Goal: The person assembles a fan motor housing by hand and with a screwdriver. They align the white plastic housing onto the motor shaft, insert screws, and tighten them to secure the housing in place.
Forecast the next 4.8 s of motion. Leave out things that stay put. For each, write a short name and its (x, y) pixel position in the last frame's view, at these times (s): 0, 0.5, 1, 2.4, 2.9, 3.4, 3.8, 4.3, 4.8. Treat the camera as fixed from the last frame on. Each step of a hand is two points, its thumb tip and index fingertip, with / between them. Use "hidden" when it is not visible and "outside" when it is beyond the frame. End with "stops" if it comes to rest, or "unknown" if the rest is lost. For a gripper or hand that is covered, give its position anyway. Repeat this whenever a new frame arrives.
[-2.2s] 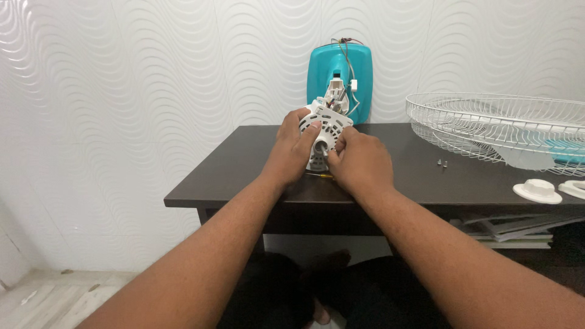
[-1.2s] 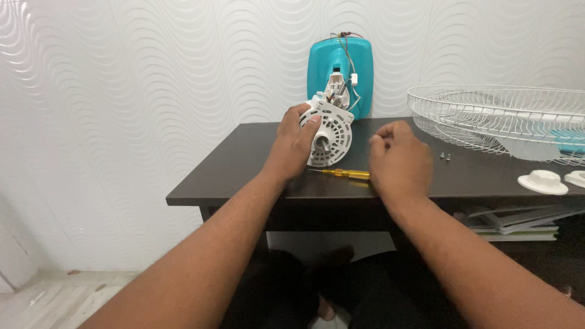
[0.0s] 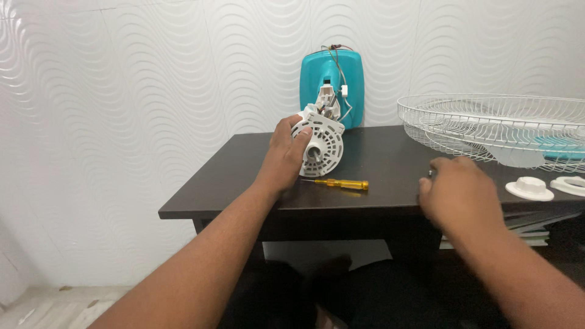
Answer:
right hand: (424, 179)/(436, 164) (431, 174)/(431, 174) (443, 164)/(439, 157) (422, 196)/(432, 190) (406, 186)/(423, 200) (402, 178)/(421, 192) (395, 174)/(419, 182) (397, 176)/(422, 177) (398, 172)/(424, 179)

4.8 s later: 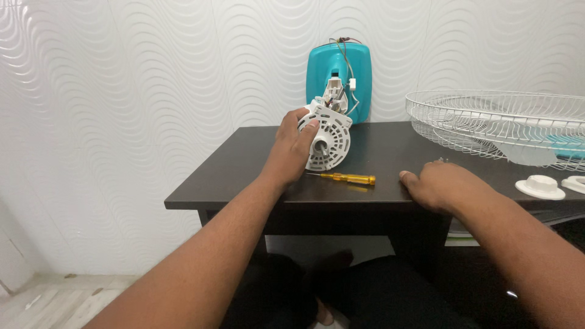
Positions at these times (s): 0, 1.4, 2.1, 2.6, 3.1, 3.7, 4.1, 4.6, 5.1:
teal fan body with white motor housing: (332, 109) (333, 110) (345, 107) (365, 106) stops
yellow screwdriver: (346, 177) (338, 177) (348, 162) (350, 158) (384, 143) (388, 139) (383, 138) (381, 133) (377, 135)
left hand: (313, 123)/(305, 113) (300, 124)/(292, 111) (318, 129)/(316, 148) (332, 148)/(311, 127) (361, 165)/(325, 99) (375, 160)/(347, 102) (375, 160)/(351, 104) (381, 143)/(348, 97) (379, 147)/(346, 102)
right hand: (404, 172)/(430, 181) (346, 183)/(355, 177) (358, 161)/(364, 176) (358, 157)/(366, 175) (383, 143)/(391, 140) (392, 139)/(399, 141) (388, 136)/(391, 139) (386, 131)/(388, 135) (384, 135)/(384, 138)

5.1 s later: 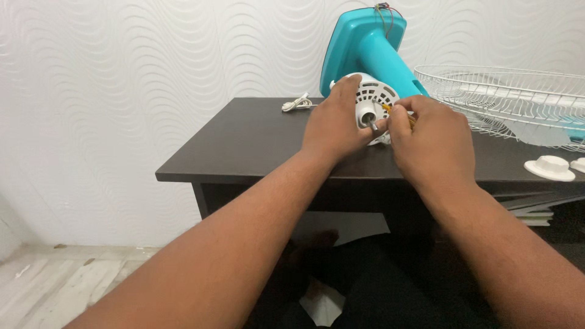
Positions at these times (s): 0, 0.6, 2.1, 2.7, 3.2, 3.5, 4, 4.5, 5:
yellow screwdriver: (390, 110) (395, 104) hidden hidden (381, 111) (376, 106) hidden hidden hidden
left hand: (387, 124)/(354, 75) (378, 125)/(353, 77) (373, 122)/(349, 83) (372, 122)/(347, 80) (366, 123)/(348, 78) (381, 124)/(345, 86) (365, 118)/(347, 84) (370, 124)/(347, 86) (371, 122)/(347, 83)
right hand: (399, 110)/(396, 114) (384, 111)/(387, 118) (383, 106)/(381, 116) (380, 108)/(387, 114) (384, 112)/(373, 114) (379, 106)/(371, 108) (373, 125)/(378, 119) (380, 106)/(406, 107) (372, 108)/(381, 110)

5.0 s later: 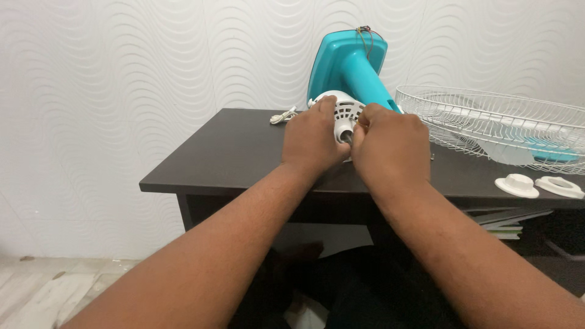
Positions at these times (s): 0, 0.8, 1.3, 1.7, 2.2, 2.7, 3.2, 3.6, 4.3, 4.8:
yellow screwdriver: hidden (369, 128) (378, 131) (373, 129) (371, 129) (377, 129) (380, 125) (361, 121) (371, 127) (374, 127)
right hand: (354, 126)/(364, 128) (358, 123)/(369, 125) (364, 123)/(373, 129) (362, 127)/(369, 124) (359, 127)/(375, 128) (363, 126)/(370, 125) (364, 120)/(372, 121) (364, 121)/(375, 133) (362, 131)/(368, 121) (363, 128)/(371, 122)

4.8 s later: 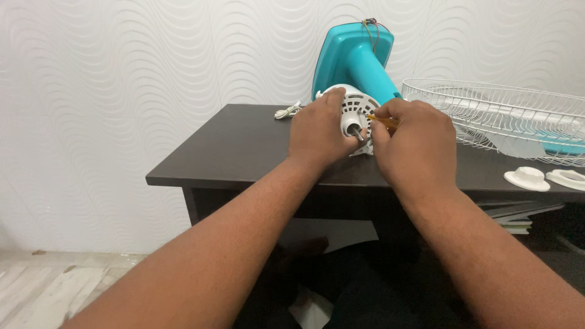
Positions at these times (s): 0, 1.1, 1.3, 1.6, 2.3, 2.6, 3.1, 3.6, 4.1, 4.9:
right hand: (371, 121)/(379, 115) (366, 119)/(376, 111) (372, 116)/(385, 134) (364, 123)/(383, 118) (369, 120)/(375, 118) (370, 112)/(380, 113) (370, 112)/(383, 123) (371, 119)/(379, 119) (365, 123)/(373, 114) (372, 111)/(376, 111)

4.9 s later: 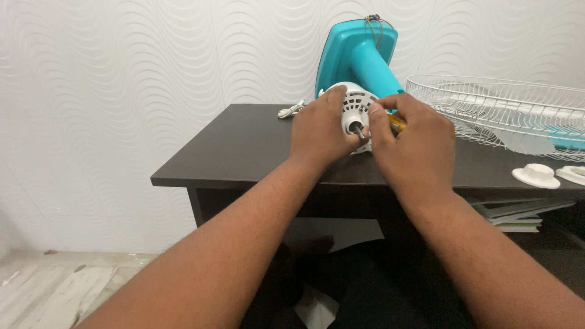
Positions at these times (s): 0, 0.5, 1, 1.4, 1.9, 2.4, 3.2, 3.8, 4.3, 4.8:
yellow screwdriver: (393, 122) (393, 94) (382, 86) (377, 89) stops
left hand: (363, 133)/(342, 92) (350, 137)/(331, 82) (338, 110)/(332, 106) (337, 111)/(332, 107) (337, 112)/(331, 108) (334, 112)/(330, 108) (337, 105)/(327, 108) (334, 110)/(330, 105) (335, 109)/(327, 108) (336, 111)/(327, 90)
right hand: (375, 108)/(379, 108) (378, 104)/(378, 101) (364, 121)/(369, 107) (360, 125)/(367, 111) (358, 127)/(366, 112) (357, 130)/(366, 112) stops

